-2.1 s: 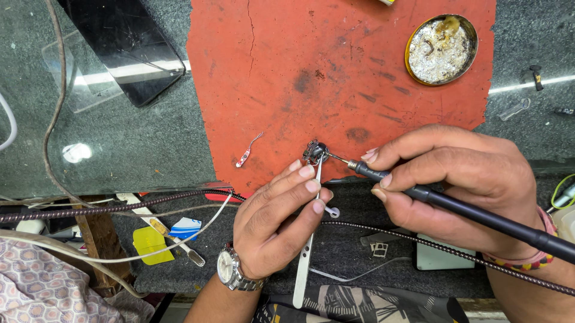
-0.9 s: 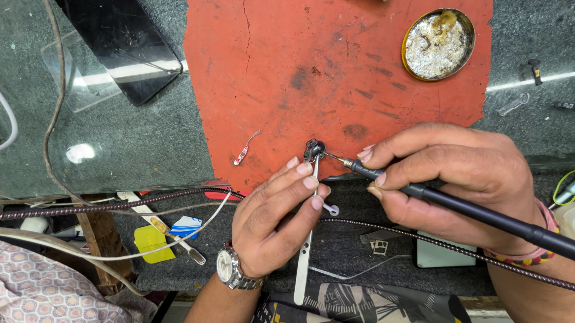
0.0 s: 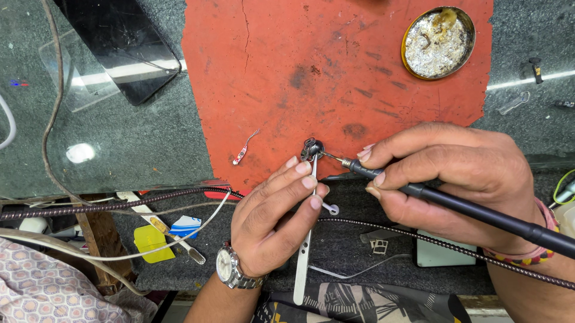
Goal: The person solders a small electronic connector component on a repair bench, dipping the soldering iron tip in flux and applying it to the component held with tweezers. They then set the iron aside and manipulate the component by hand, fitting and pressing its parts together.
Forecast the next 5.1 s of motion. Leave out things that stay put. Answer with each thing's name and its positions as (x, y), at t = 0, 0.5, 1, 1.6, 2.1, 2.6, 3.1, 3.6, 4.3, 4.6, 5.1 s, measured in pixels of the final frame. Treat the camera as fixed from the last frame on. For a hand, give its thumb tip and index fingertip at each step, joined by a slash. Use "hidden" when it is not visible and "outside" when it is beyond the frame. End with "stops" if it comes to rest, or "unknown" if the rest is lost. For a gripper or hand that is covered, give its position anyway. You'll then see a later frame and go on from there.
black soldering iron: (463, 206) (462, 204) (462, 202) (461, 204) (460, 206) (461, 206) (460, 205) (460, 202) (484, 191) (452, 190) (380, 181)
metal tweezers: (307, 233) (307, 233) (307, 232) (307, 232) (307, 232) (306, 232) (307, 231) (305, 232) (287, 231) (222, 228) (203, 110)
left hand: (321, 196)/(319, 198) (322, 196)/(319, 199) (321, 196)/(318, 199) (323, 196)/(319, 198) (322, 196)/(317, 198) (322, 196)/(317, 198) (322, 195)/(317, 198) (322, 194)/(318, 196) (319, 195)/(302, 198) (256, 187)/(216, 181) (242, 138)/(145, 106)
right hand: (379, 196)/(385, 184) (382, 195)/(387, 181) (381, 195)/(386, 181) (378, 193)/(386, 181) (378, 194)/(384, 182) (378, 194)/(384, 182) (377, 193)/(383, 181) (380, 193)/(388, 178) (411, 167)/(427, 155) (399, 151)/(401, 139) (329, 161)/(349, 139)

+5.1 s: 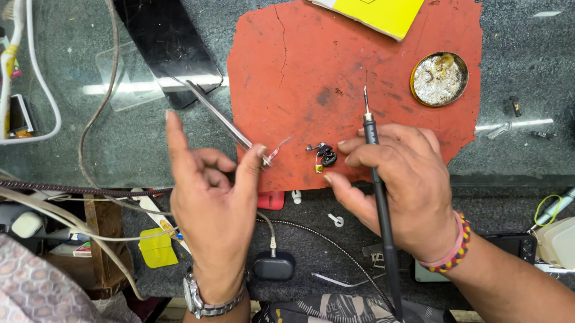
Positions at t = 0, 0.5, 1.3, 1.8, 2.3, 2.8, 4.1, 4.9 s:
black soldering iron: (381, 199) (382, 197) (381, 202) (380, 204) (382, 210) (549, 162) (543, 150) (536, 155)
left hand: (254, 153)/(170, 118) (322, 176)/(311, 158) (319, 181)/(314, 170) (321, 183)/(319, 169) (318, 183)/(316, 170) (315, 184)/(316, 166) (314, 186)/(315, 169) (317, 189)/(316, 168)
right hand: (334, 180)/(354, 159) (336, 166)/(358, 156) (330, 178)/(357, 168) (331, 179)/(357, 173) (331, 184)/(356, 177) (495, 119)/(496, 109) (479, 116)/(504, 109) (482, 123)/(503, 119)

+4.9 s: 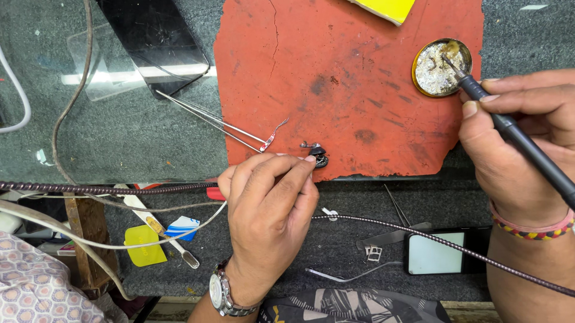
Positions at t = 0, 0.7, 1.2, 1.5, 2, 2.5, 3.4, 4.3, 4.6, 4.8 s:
black soldering iron: (526, 145) (431, 222) (375, 223) (374, 223) (372, 219) (374, 219) (368, 219) (367, 220) (371, 219) (392, 224)
small black electronic component with wired yellow battery: (317, 156) (321, 159) (326, 165) (325, 165) (319, 160) (321, 157) (317, 156) stops
left hand: (311, 181)/(310, 160) (314, 180)/(312, 165) (317, 182)/(314, 172) (319, 187)/(314, 175) (316, 183)/(312, 169) stops
right hand: (474, 114)/(494, 110) (385, 195)/(393, 181) (335, 197)/(344, 194) (333, 199)/(343, 194) (332, 194)/(345, 191) (332, 189)/(347, 192) (328, 193)/(343, 190) (330, 191)/(340, 193) (335, 192)/(345, 193) (352, 216)/(363, 204)

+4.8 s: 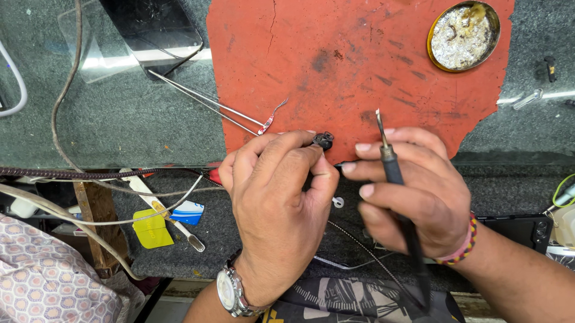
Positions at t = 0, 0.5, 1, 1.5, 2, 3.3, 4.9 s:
black soldering iron: (403, 211) (407, 215) (385, 210) (427, 226) (426, 230) stops
right hand: (360, 202)/(372, 189) (370, 210)/(369, 182) (350, 190)/(355, 177) (396, 233)/(377, 207) (372, 205)/(380, 197) (367, 196)/(376, 191) (367, 197)/(374, 193)

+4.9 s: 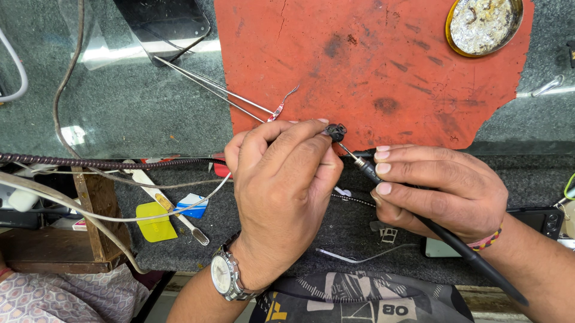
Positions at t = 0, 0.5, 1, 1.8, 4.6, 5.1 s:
small black electronic component with wired yellow battery: (335, 133) (335, 131) (336, 132) (335, 131) (334, 107) (334, 107)
right hand: (373, 191)/(381, 187) (371, 191)/(379, 185) (372, 191)/(380, 186) (378, 192)/(390, 187) (477, 151)/(496, 144) (417, 160)/(428, 152)

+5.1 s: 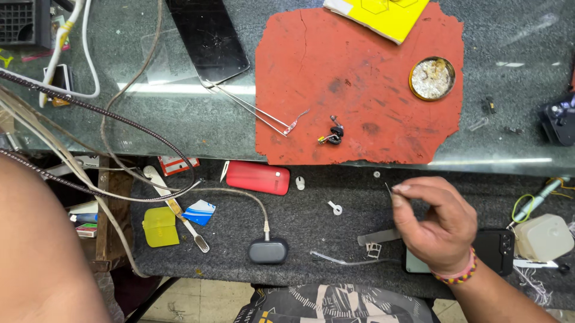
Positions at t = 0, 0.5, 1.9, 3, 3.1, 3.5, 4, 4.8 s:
small black electronic component with wired yellow battery: (334, 135) (334, 135) (370, 215) (371, 228) (370, 228) (370, 227) (370, 223) (370, 221)
right hand: (397, 195)/(405, 187) (326, 137)/(354, 116) (384, 223)/(386, 209) (388, 232)/(400, 221) (388, 233)/(401, 222) (388, 232)/(396, 221) (387, 227)/(398, 219) (386, 224)/(395, 214)

